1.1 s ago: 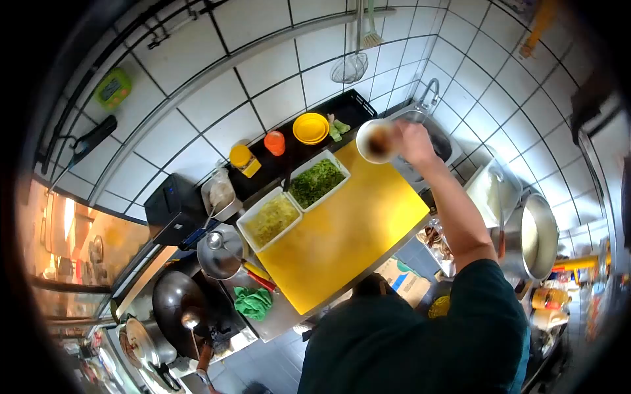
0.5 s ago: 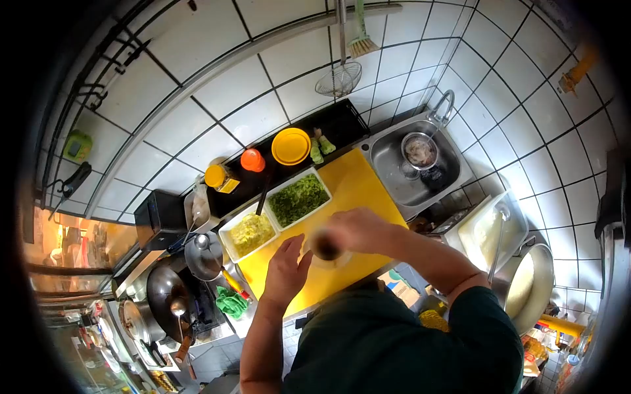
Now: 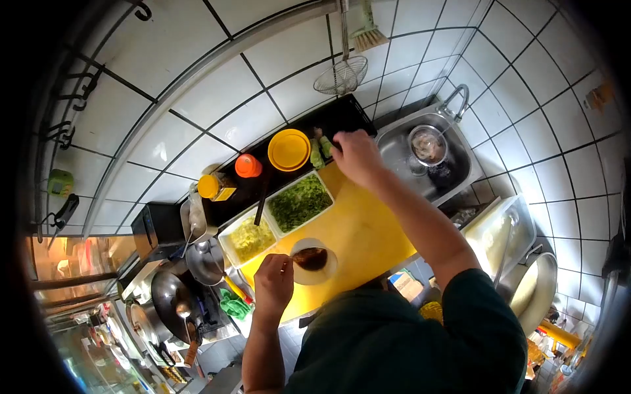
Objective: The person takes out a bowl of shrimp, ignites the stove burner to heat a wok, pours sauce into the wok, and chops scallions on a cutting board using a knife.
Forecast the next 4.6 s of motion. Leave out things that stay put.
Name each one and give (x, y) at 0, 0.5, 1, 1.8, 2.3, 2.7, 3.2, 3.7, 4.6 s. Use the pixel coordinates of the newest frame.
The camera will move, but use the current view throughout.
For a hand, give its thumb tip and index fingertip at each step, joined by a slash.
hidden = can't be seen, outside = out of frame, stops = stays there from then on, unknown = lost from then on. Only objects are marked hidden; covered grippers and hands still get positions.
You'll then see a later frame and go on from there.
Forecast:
white bowl of dark sauce: (312, 261) (295, 258) (287, 255) (291, 248) (295, 252) (303, 222) (319, 172) (332, 134) (330, 131)
short green scallion piece: (326, 147) (339, 178) (356, 235) stops
long green scallion piece: (315, 154) (315, 154) (315, 154) (315, 154) (315, 159) (322, 127) hidden hidden hidden
small beige ginger piece: (317, 132) (317, 132) (317, 132) (356, 222) stops
left hand: (290, 262)/(288, 261) (272, 260)/(271, 260) (262, 257)/(262, 258) (268, 250)/(267, 250) (270, 254)/(269, 255) (277, 221)/(277, 221) (314, 125)/(311, 126) (317, 125)/(311, 122) (269, 333)/(264, 330)
right hand: (332, 149)/(336, 139) (342, 181)/(345, 173) (338, 151)/(331, 136) (361, 224)/(359, 218) (320, 168)/(318, 145) (331, 127)/(335, 112) (398, 184)/(398, 173) (397, 236)/(397, 225) (370, 250)/(364, 236)

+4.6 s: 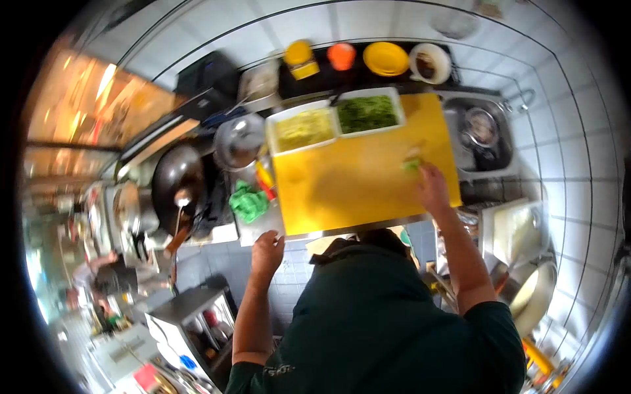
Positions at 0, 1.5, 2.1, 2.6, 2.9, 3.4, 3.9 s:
kitchen knife: hidden hidden hidden (389, 195) (383, 228) (352, 308) (354, 202)
left hand: (282, 238)/(277, 234) (352, 279)/(349, 274) (369, 215)/(371, 209) (381, 207)/(383, 197) (372, 244)/(374, 235) (331, 315)/(346, 307) (331, 240)/(327, 231)
right hand: (419, 184)/(420, 166) (360, 341)/(372, 332) (336, 321)/(355, 321) (335, 318)/(354, 319) (334, 316)/(349, 317) (316, 326)/(333, 328) (410, 248)/(418, 241)

